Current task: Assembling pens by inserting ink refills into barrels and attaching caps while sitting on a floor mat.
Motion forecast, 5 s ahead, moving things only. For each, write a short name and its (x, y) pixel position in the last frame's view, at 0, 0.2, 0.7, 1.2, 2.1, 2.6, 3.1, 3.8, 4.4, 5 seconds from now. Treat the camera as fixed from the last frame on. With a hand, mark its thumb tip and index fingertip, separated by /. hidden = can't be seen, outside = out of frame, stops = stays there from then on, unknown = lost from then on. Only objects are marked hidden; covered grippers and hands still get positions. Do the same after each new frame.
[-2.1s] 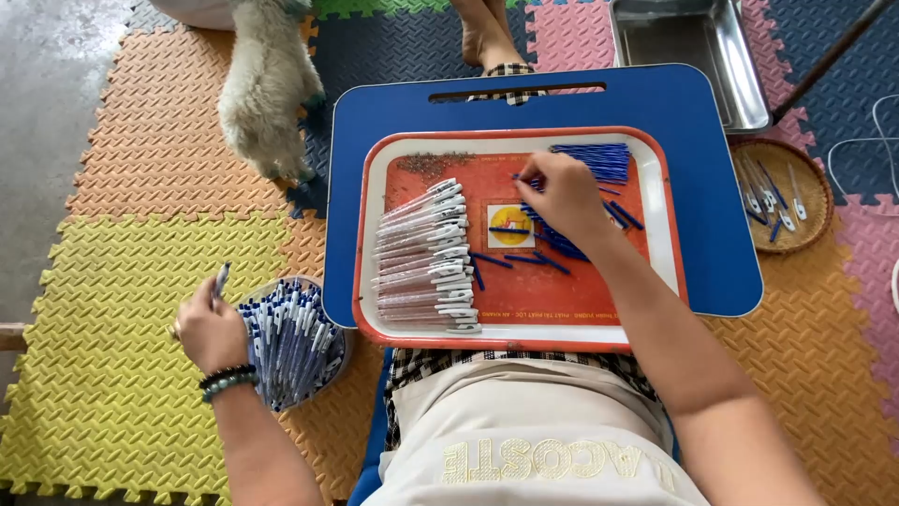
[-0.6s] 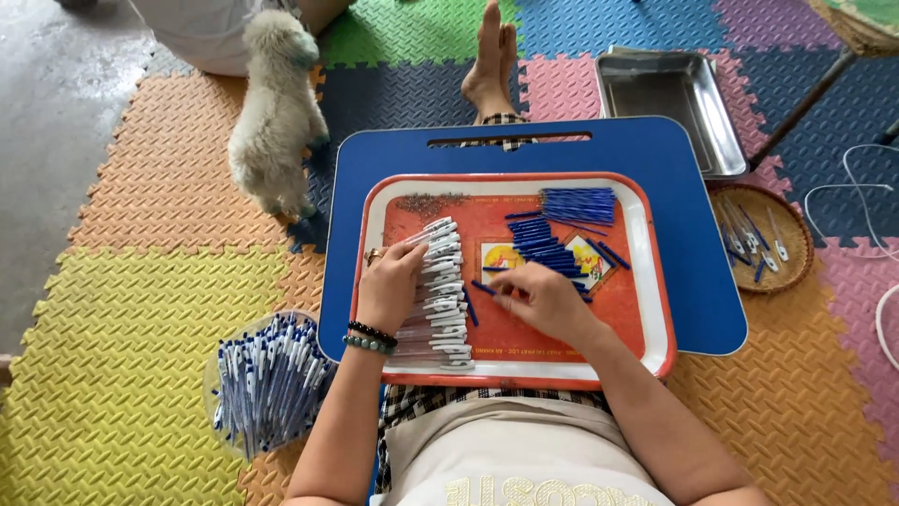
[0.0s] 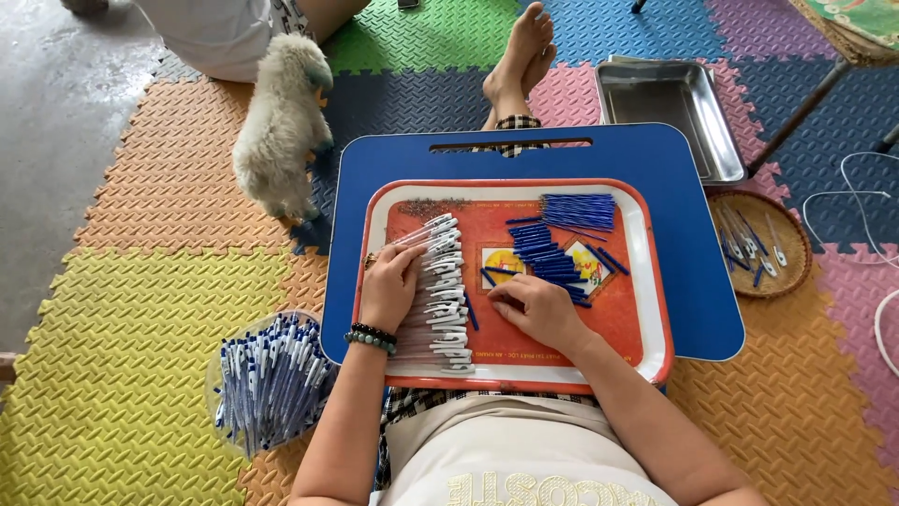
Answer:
clear pen barrel with white clip: (421, 235) (421, 235) (421, 235) (421, 235) (421, 235) (421, 235) (421, 235) (423, 236) (515, 275) (525, 283)
left hand: (422, 258)/(426, 248) (424, 259)/(426, 249) (423, 258)/(426, 248) (424, 259)/(427, 248) (424, 259)/(427, 248) (425, 259)/(427, 248) (425, 257)/(426, 247) (422, 257)/(425, 247) (501, 285)/(515, 270) (508, 292)/(524, 278)
right hand: (493, 304)/(488, 297) (493, 302)/(489, 295) (492, 303)/(488, 296) (493, 304)/(490, 297) (492, 303)/(489, 298) (490, 303)/(488, 296) (492, 301)/(488, 296) (491, 301)/(489, 297) (529, 240)/(537, 224) (538, 247)/(539, 242)

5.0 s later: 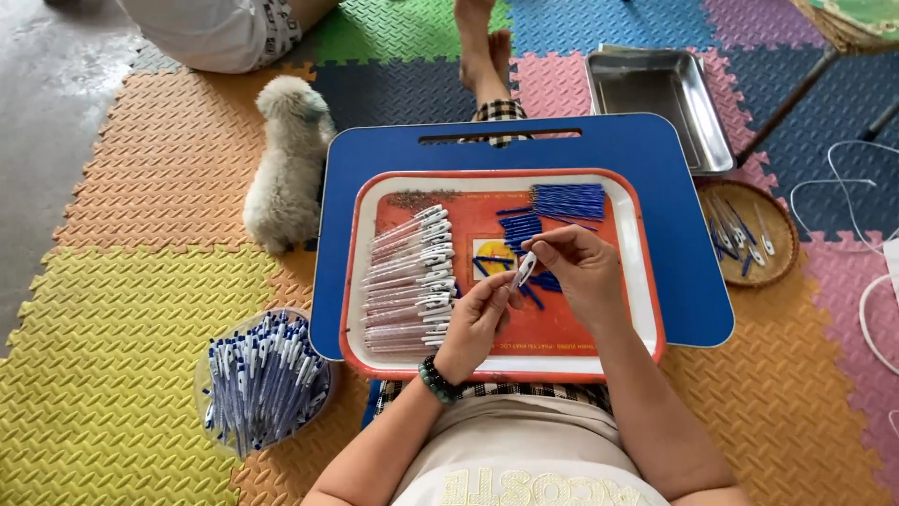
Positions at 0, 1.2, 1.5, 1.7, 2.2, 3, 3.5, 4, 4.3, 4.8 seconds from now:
clear pen barrel with white clip: (520, 280) (519, 288) (528, 292) (535, 295) (525, 289) (533, 296) (535, 298) stops
short blue pen cap: (592, 253) (592, 253) (592, 253) (592, 253) (584, 255) (565, 257) (561, 246) (553, 258) stops
left hand: (502, 289)/(518, 274) (516, 302)/(522, 280) (521, 304)/(531, 282) (526, 310)/(536, 286) (520, 304)/(529, 279) (526, 309)/(538, 286) (526, 311)/(538, 287) (530, 310)/(540, 287) (529, 310)/(537, 287) (527, 314)/(536, 295)
right hand: (533, 243)/(534, 239) (607, 225)/(601, 225) (606, 224)/(619, 206) (576, 213)/(589, 202) (590, 259)/(591, 253) (569, 253)/(566, 242) (560, 250)/(564, 228) (554, 251)/(552, 247) (549, 255)/(551, 256) (552, 260)/(549, 257)

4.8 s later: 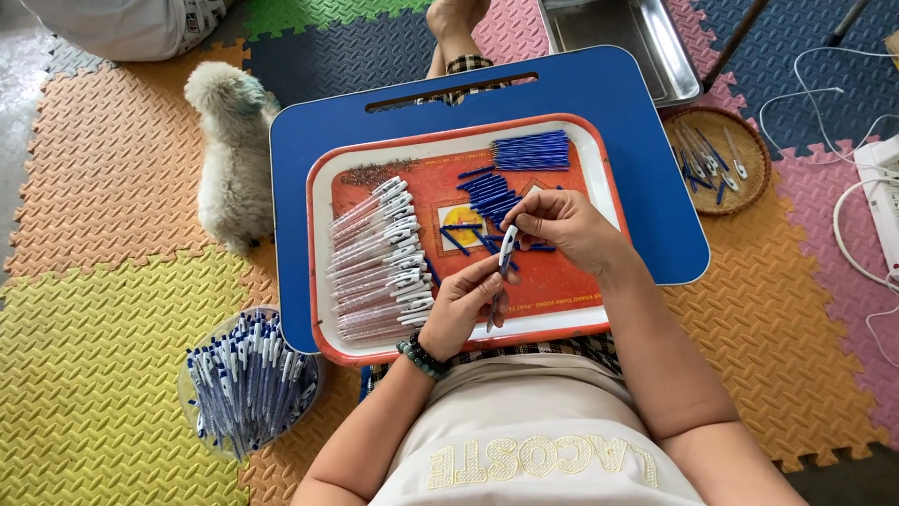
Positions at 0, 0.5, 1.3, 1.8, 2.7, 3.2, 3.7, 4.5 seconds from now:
clear pen barrel with white clip: (503, 267) (502, 267) (206, 374) hidden hidden hidden hidden hidden
clear pen barrel with white clip: hidden hidden hidden hidden (361, 205) (459, 226) (464, 219) (473, 252)
left hand: (498, 278)/(506, 257) (499, 277)/(508, 253) (206, 391)/(220, 368) (236, 280)/(229, 264) (351, 223)/(354, 205) (454, 243)/(458, 224) (459, 242)/(462, 223) (479, 276)/(479, 255)
right hand: (513, 219)/(511, 217) (515, 209)/(517, 213) (427, 164)/(427, 164) (420, 168)/(426, 163) (475, 190)/(470, 176) (470, 174)/(476, 162) (488, 179)/(493, 168) (540, 177)/(544, 169)

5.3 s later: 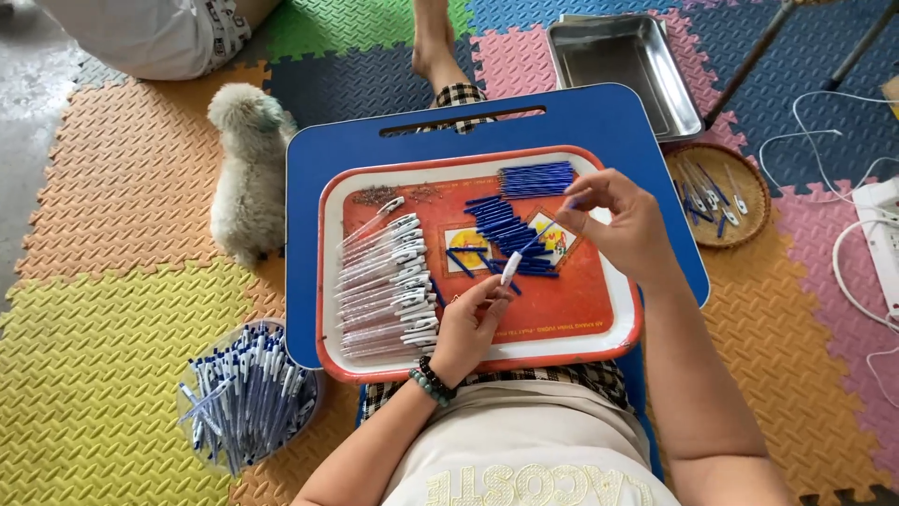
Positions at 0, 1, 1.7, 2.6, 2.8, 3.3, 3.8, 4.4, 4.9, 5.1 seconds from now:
clear pen barrel with white clip: (504, 280) (496, 291) (494, 288) (498, 289) (497, 288) (497, 291) (497, 292) (498, 290) (149, 321) hidden
short blue pen cap: hidden (539, 150) (513, 255) (510, 250) (507, 254) hidden hidden hidden hidden hidden
left hand: (504, 301)/(507, 277) (501, 313)/(501, 292) (498, 311)/(497, 287) (497, 312)/(497, 288) (498, 313)/(497, 287) (496, 315)/(497, 293) (498, 317)/(497, 292) (498, 316)/(500, 291) (146, 339)/(144, 320) (223, 380)/(235, 356)
right hand: (555, 214)/(564, 193) (547, 151)/(553, 152) (516, 249)/(517, 242) (512, 235)/(506, 232) (509, 240)/(503, 239) (505, 251)/(495, 250) (506, 259)/(501, 261) (507, 252)/(500, 252) (430, 192)/(424, 185) (435, 195)/(441, 189)

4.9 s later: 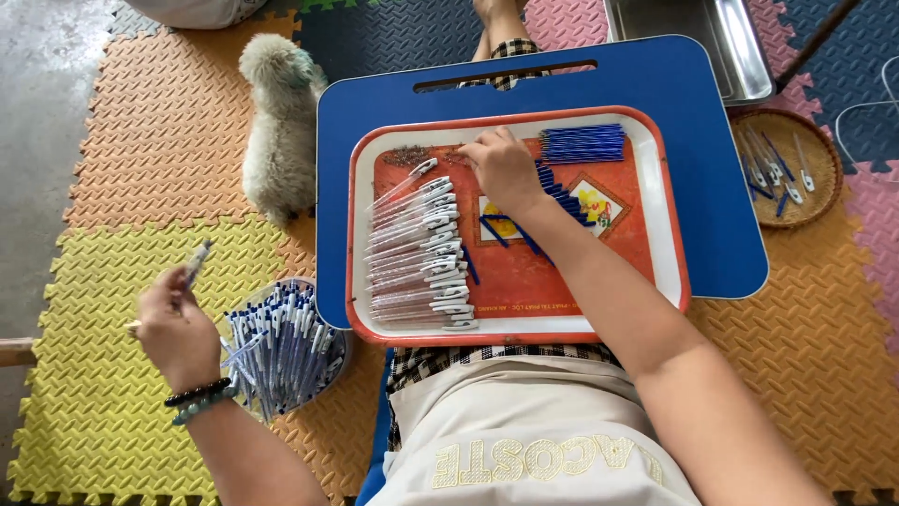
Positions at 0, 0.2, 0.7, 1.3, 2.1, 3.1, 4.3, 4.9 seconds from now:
clear pen barrel with white clip: (406, 181) (406, 181) (406, 181) (431, 173) (511, 257) (523, 264) (537, 264) (530, 262)
left hand: (184, 292)/(182, 273) (256, 334)/(268, 312) (325, 202)/(331, 184) (427, 199)/(426, 180) (514, 287)/(509, 256) (521, 290)/(517, 256) stops
right hand: (466, 155)/(460, 148) (471, 159)/(478, 153) (482, 171)/(491, 167) (483, 180)/(486, 177) (487, 209)/(497, 204) (556, 190)/(552, 183) (578, 186)/(565, 185) (547, 265)/(550, 257)

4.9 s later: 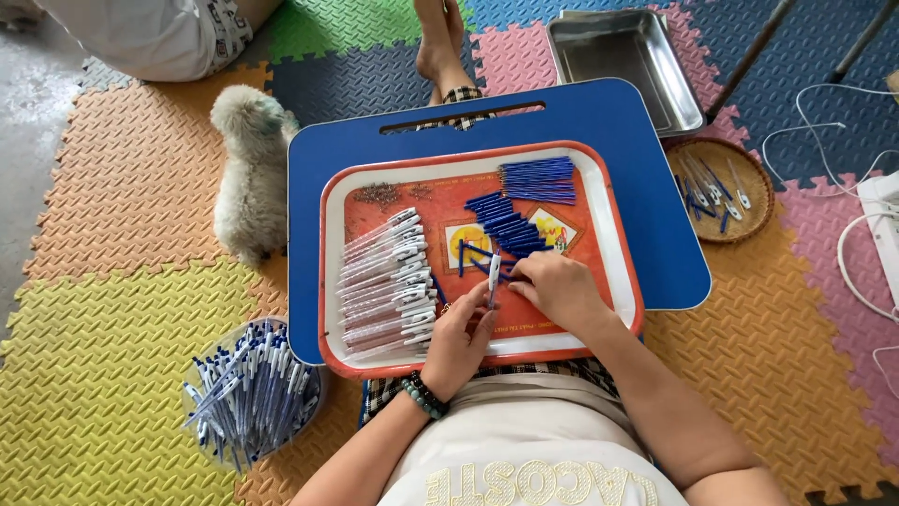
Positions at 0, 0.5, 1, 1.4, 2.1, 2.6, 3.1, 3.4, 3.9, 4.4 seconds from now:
clear pen barrel with white clip: (493, 284) (492, 283) (493, 285) (494, 288) (493, 278) (488, 163) (431, 214) (411, 226) (412, 229) (442, 211)
thin blue ink refill: hidden hidden hidden hidden hidden (486, 179) (540, 114) (541, 131) (526, 151) (531, 142)
short blue pen cap: (511, 278) (538, 212) (513, 244) (520, 252) hidden hidden hidden hidden hidden hidden
left hand: (491, 313)/(488, 279) (493, 311)/(489, 279) (491, 315)/(489, 282) (492, 314)/(492, 284) (492, 311)/(490, 276) (482, 195)/(489, 158) (433, 217)/(441, 186) (409, 222)/(423, 220) (409, 229)/(421, 209) (431, 230)/(446, 208)
right hand: (514, 287)/(516, 279) (540, 230)/(536, 191) (514, 250)/(513, 235) (519, 255)/(511, 240) (527, 238)/(505, 241) (517, 91)/(528, 111) (577, 52)/(587, 78) (572, 77)/(572, 96) (555, 98)/(551, 108) (567, 83)/(565, 102)

